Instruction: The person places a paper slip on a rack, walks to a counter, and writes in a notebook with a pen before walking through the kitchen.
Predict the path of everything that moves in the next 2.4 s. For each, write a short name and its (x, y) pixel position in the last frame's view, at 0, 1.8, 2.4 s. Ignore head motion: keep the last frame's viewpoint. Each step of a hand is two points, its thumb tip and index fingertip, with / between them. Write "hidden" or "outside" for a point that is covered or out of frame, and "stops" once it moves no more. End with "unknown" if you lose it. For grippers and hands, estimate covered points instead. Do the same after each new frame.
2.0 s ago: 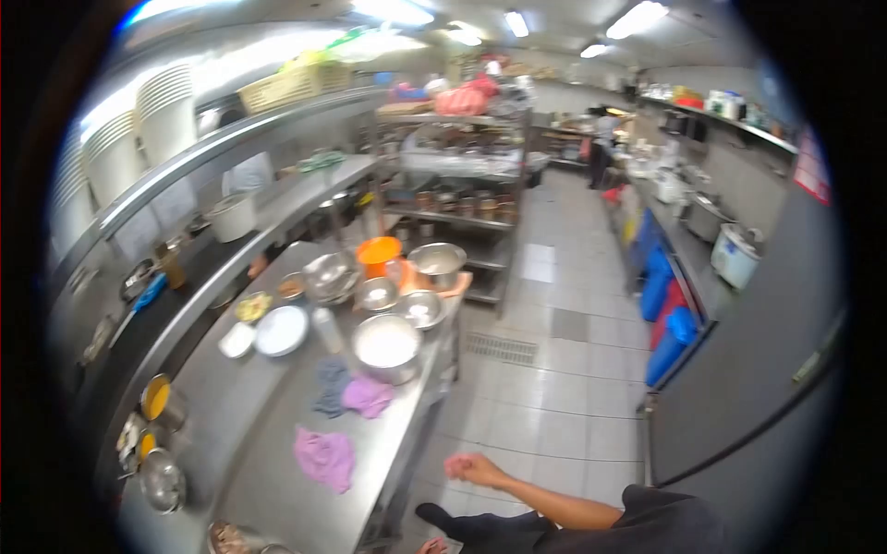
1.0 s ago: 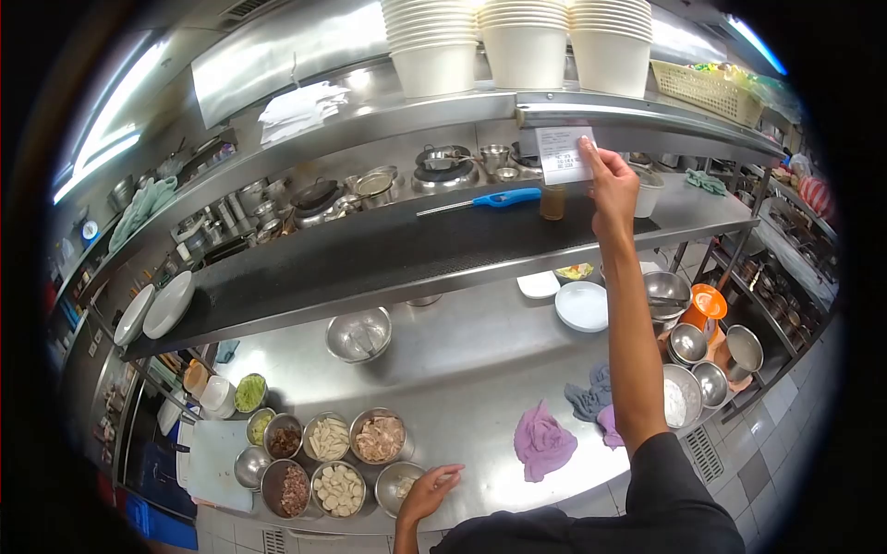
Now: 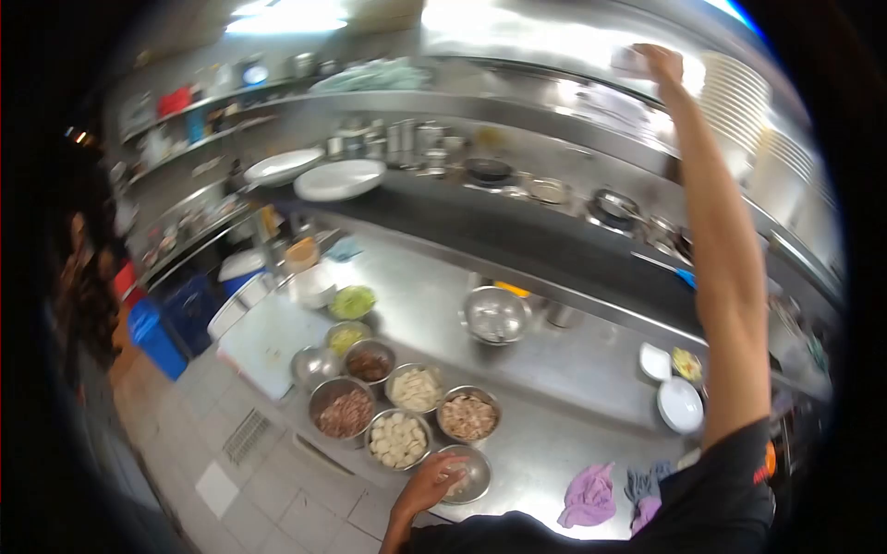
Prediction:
left hand: (465, 472)/(466, 457) (670, 140)/(664, 135) (651, 138)/(643, 139)
right hand: (640, 42)/(638, 43) (759, 250)/(765, 230) (697, 207)/(702, 202)

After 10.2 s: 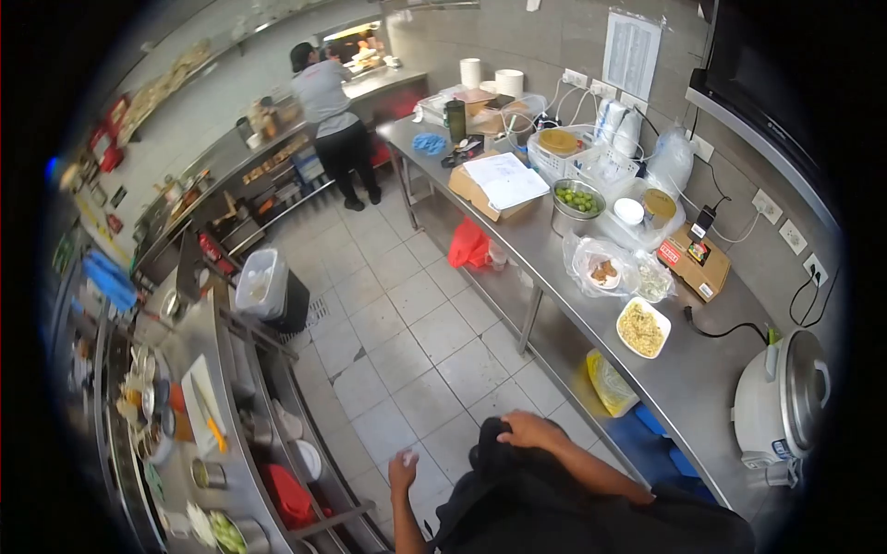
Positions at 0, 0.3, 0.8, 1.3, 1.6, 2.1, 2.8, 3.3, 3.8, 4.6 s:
clear ballpoint pen with blue end: hidden hidden (466, 134) (479, 147) (462, 127) (479, 137) (478, 149) (490, 144) stops
left hand: (417, 456)/(409, 450) (410, 280)/(408, 276) (438, 154)/(439, 153) (473, 160)/(469, 157) (455, 140)/(456, 143) (455, 143)/(452, 148) (474, 156)/(477, 153) stops
right hand: (499, 441)/(504, 426) (495, 309)/(507, 305) (479, 173)/(487, 174) (470, 143)/(474, 147) (461, 137)/(457, 145) (491, 148)/(483, 150) (485, 159)/(489, 160) (490, 152)/(490, 157) (492, 161)/(489, 163) (492, 159)/(489, 162)

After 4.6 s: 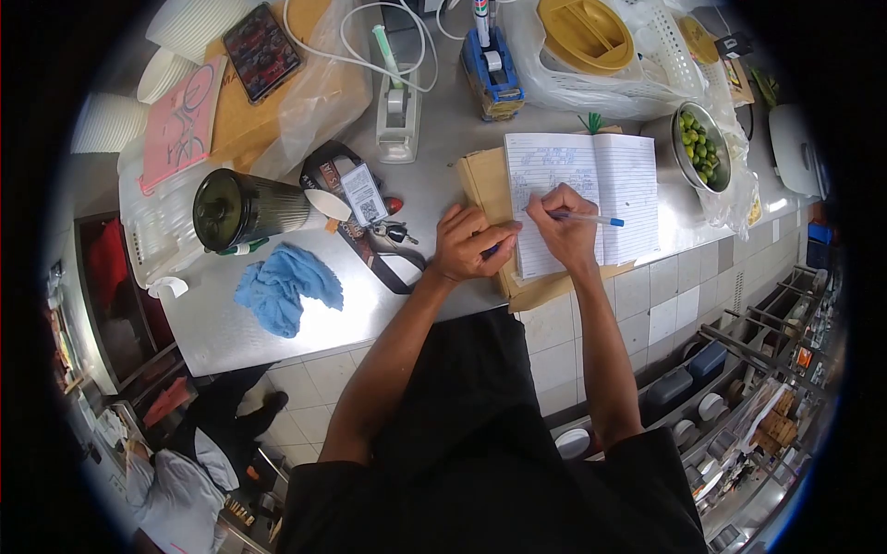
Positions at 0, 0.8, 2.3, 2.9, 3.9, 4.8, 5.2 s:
clear ballpoint pen with blue end: (574, 216) (579, 216) (606, 211) (605, 212) (625, 231) (626, 283) (570, 278)
right hand: (529, 197)/(546, 215) (533, 196)/(548, 213) (562, 194)/(576, 210) (562, 193)/(576, 210) (581, 203)/(590, 219) (601, 242)/(630, 231) (534, 264)/(563, 237)

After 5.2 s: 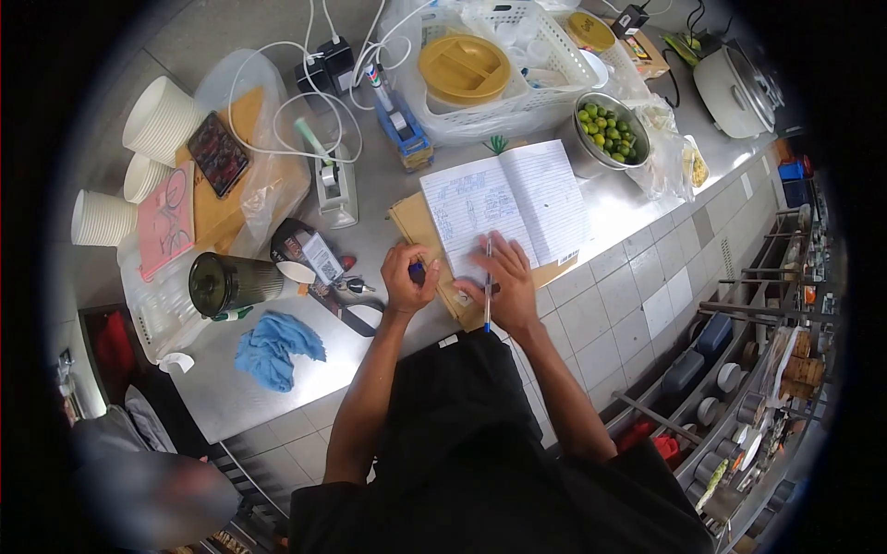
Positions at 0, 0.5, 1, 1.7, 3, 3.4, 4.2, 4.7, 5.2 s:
clear ballpoint pen with blue end: (488, 283) (518, 294) (506, 302) (519, 205) (515, 220) stops
blue pen cap: (416, 271) (389, 284) (373, 293) (428, 294) hidden hidden hidden hidden hidden
open lined notebook: (507, 209) (490, 224) stops
left hand: (435, 260)/(424, 250) (412, 272)/(399, 268) (389, 270)/(386, 266) (448, 275)/(450, 266) (473, 265)/(474, 251) (472, 265)/(473, 252) (473, 264)/(475, 250) (474, 265)/(479, 247) (473, 265)/(482, 246)
right hand: (465, 282)/(483, 251) (496, 259)/(501, 255) (485, 276)/(485, 266) (472, 218)/(482, 219) (473, 222)/(490, 229) stops

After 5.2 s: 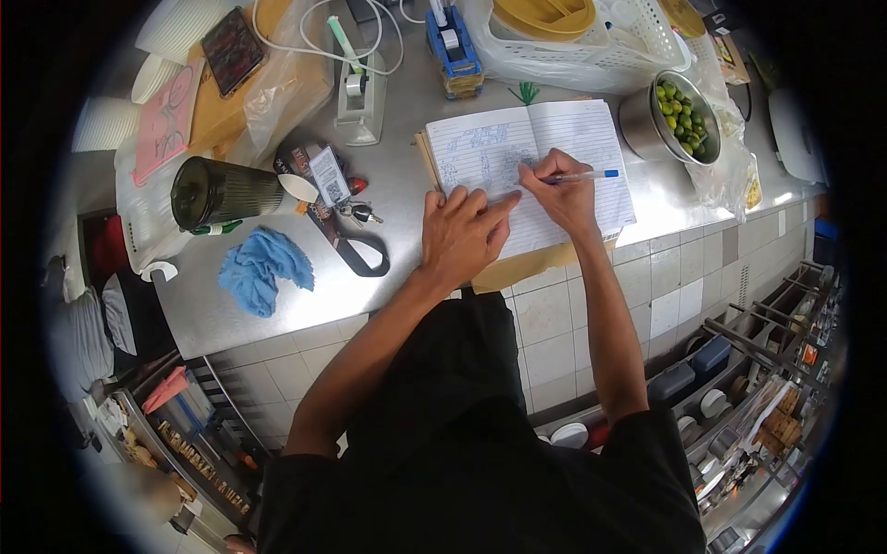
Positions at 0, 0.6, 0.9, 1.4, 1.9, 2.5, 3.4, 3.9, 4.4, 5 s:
clear ballpoint pen with blue end: (567, 177) (571, 180) (571, 180) (579, 182) (574, 181) (577, 180) (585, 176) stops
right hand: (520, 170)/(540, 183) (524, 169)/(542, 184) (525, 170)/(544, 184) (530, 168)/(547, 182) (527, 170)/(542, 183) (530, 168)/(549, 184) (537, 166)/(552, 180) (542, 165)/(558, 179) stops

